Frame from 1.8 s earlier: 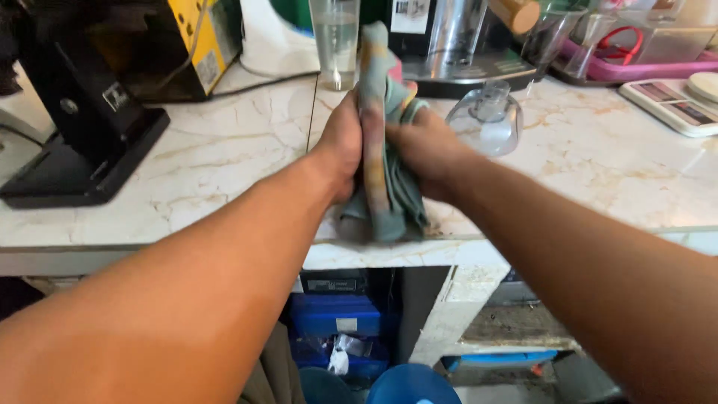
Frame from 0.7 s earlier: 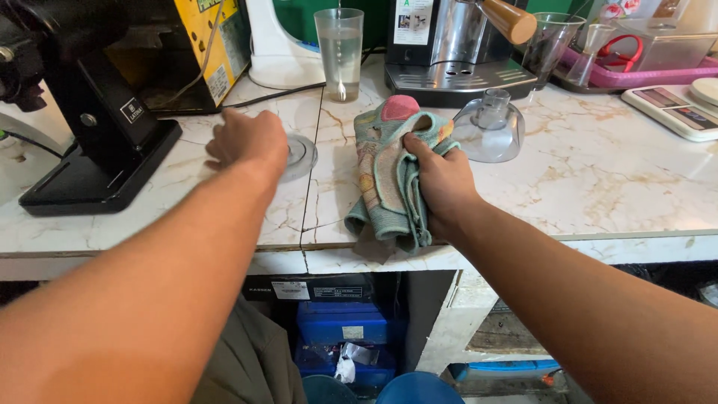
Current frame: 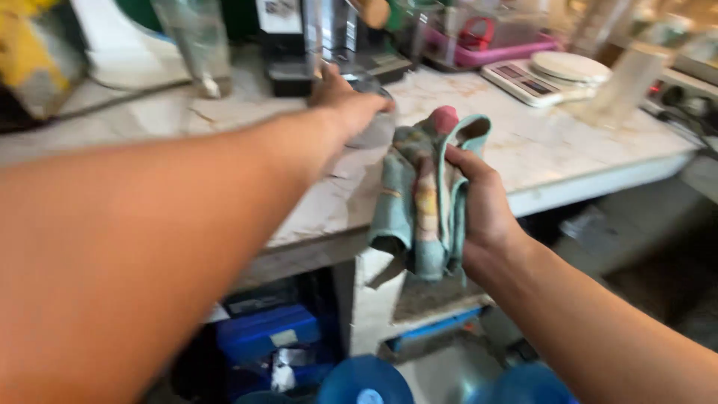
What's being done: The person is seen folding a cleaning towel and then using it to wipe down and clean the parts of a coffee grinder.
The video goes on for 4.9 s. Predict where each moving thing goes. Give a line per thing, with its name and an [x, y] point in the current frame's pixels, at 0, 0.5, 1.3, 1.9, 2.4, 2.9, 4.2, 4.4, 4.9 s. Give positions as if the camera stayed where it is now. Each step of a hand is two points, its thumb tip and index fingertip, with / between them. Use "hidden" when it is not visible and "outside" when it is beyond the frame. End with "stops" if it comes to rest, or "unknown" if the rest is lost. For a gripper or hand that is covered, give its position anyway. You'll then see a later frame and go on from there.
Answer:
green patterned cleaning towel: [426, 196] [392, 155] [316, 145] [294, 161] [297, 112] [316, 178] [358, 163] [358, 173] [439, 134]
clear plastic grinder hopper: [370, 117] [330, 103] [259, 102] [263, 108] [267, 114] [283, 82] [208, 97] [214, 94] [225, 81]
round clear plastic lid: [85, 176] [3, 185] stops
left hand: [379, 97]/[343, 75] [319, 76]/[323, 94] [271, 92]/[238, 103] [231, 65]/[283, 93] [207, 41]/[270, 70] [287, 70]/[249, 69] [133, 45]/[208, 79] [136, 41]/[208, 78] [149, 41]/[216, 73]
right hand: [444, 151]/[421, 159] [412, 92]/[366, 105] [300, 65]/[281, 86] [274, 168]/[272, 160] [273, 98]/[272, 83] [292, 87]/[271, 113] [408, 59]/[342, 92] [427, 64]/[380, 118] [449, 55]/[435, 85]

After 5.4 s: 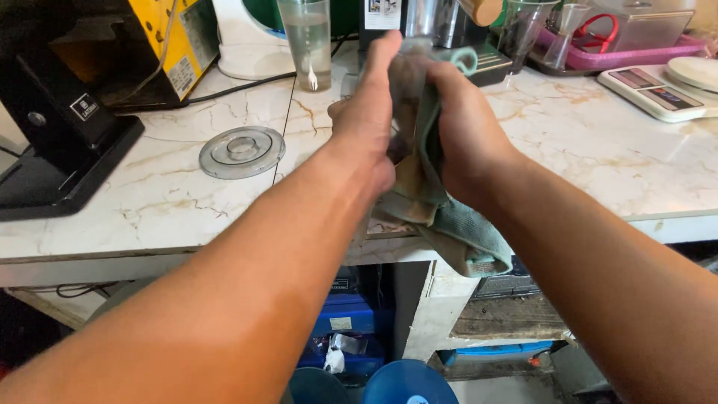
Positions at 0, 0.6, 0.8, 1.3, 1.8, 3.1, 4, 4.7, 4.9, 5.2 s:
green patterned cleaning towel: [435, 191] [396, 175] [402, 172] [406, 164] [391, 173] [405, 179] [398, 182] [403, 122] [436, 133] [400, 157]
clear plastic grinder hopper: [395, 99] [369, 124] [372, 129] [377, 132] [379, 126] [387, 123] [410, 132] [364, 73] [374, 83] [374, 90]
left hand: [379, 27]/[402, 66] [362, 77]/[404, 114] [363, 74]/[404, 102] [406, 41]/[398, 103] [370, 75]/[362, 87] [361, 73]/[377, 103] [423, 93]/[375, 108] [347, 30]/[356, 64] [358, 47]/[371, 72] [347, 40]/[366, 62]
right hand: [429, 67]/[390, 76] [380, 139]/[374, 128] [374, 104]/[356, 122] [379, 127]/[387, 113] [384, 116]/[375, 122] [416, 119]/[397, 125] [427, 92]/[407, 107] [380, 115]/[364, 144] [364, 151]/[364, 147] [402, 67]/[357, 90]

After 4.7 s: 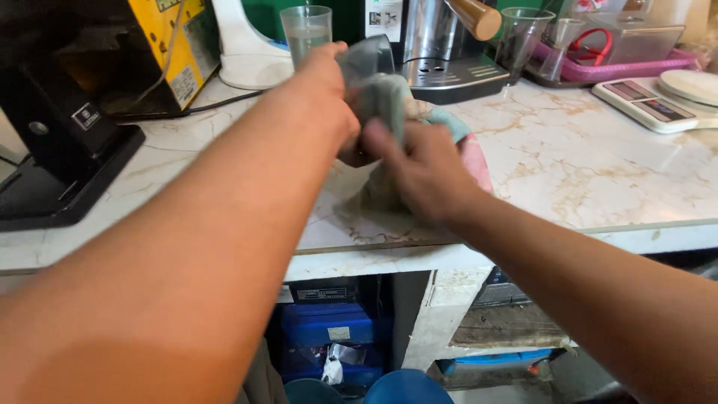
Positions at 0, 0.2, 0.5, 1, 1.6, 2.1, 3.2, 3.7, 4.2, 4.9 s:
green patterned cleaning towel: [404, 129] [436, 140] [401, 164] [407, 152] [390, 174] [395, 169] [382, 184] [409, 173] [394, 172] [393, 192]
clear plastic grinder hopper: [365, 79] [374, 89] [375, 96] [377, 103] [366, 114] [363, 124] [360, 122] [362, 112] [369, 114] [371, 119]
left hand: [348, 36]/[356, 70] [359, 53]/[372, 78] [348, 47]/[367, 68] [349, 53]/[351, 75] [341, 87]/[362, 100] [350, 83]/[372, 97] [338, 73]/[368, 95] [339, 73]/[362, 80] [345, 81]/[367, 93] [395, 92]/[344, 81]
right hand: [381, 122]/[364, 150] [365, 157]/[365, 153] [404, 74]/[359, 97] [399, 56]/[357, 73] [394, 87]/[358, 126] [373, 143]/[356, 161] [372, 136]/[351, 127] [435, 47]/[364, 76] [418, 63]/[363, 76] [435, 67]/[391, 93]

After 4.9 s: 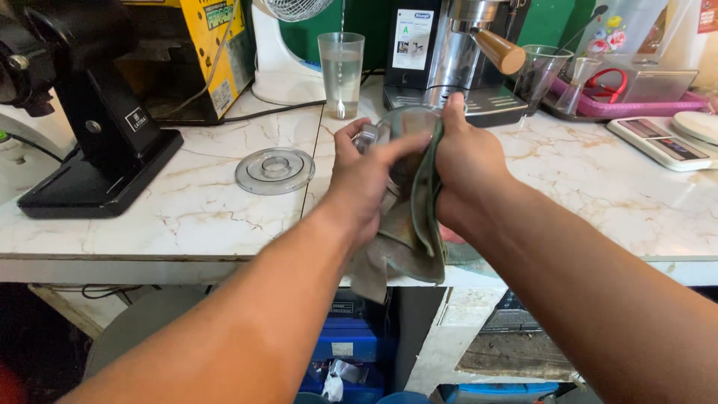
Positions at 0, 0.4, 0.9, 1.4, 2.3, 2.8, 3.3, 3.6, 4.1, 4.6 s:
green patterned cleaning towel: [412, 213] [414, 214] [408, 216] [420, 217] [440, 236] [481, 168] [432, 213] [426, 204] [416, 214] [419, 210]
clear plastic grinder hopper: [397, 146] [390, 143] [391, 154] [400, 151] [392, 116] [403, 155] [401, 156] [406, 154] [393, 152] [370, 143]
left hand: [423, 124]/[372, 110] [407, 122]/[386, 137] [386, 112]/[384, 136] [402, 109]/[408, 126] [417, 124]/[349, 96] [383, 133]/[372, 130] [409, 122]/[412, 122] [427, 106]/[416, 112] [412, 97]/[416, 119] [364, 83]/[378, 99]
right hand: [457, 103]/[415, 123] [448, 92]/[404, 119] [445, 95]/[408, 133] [459, 91]/[421, 113] [446, 190]/[416, 185] [541, 87]/[480, 85] [433, 139]/[423, 118] [440, 143]/[443, 133] [440, 140]/[428, 138] [434, 134]/[432, 126]

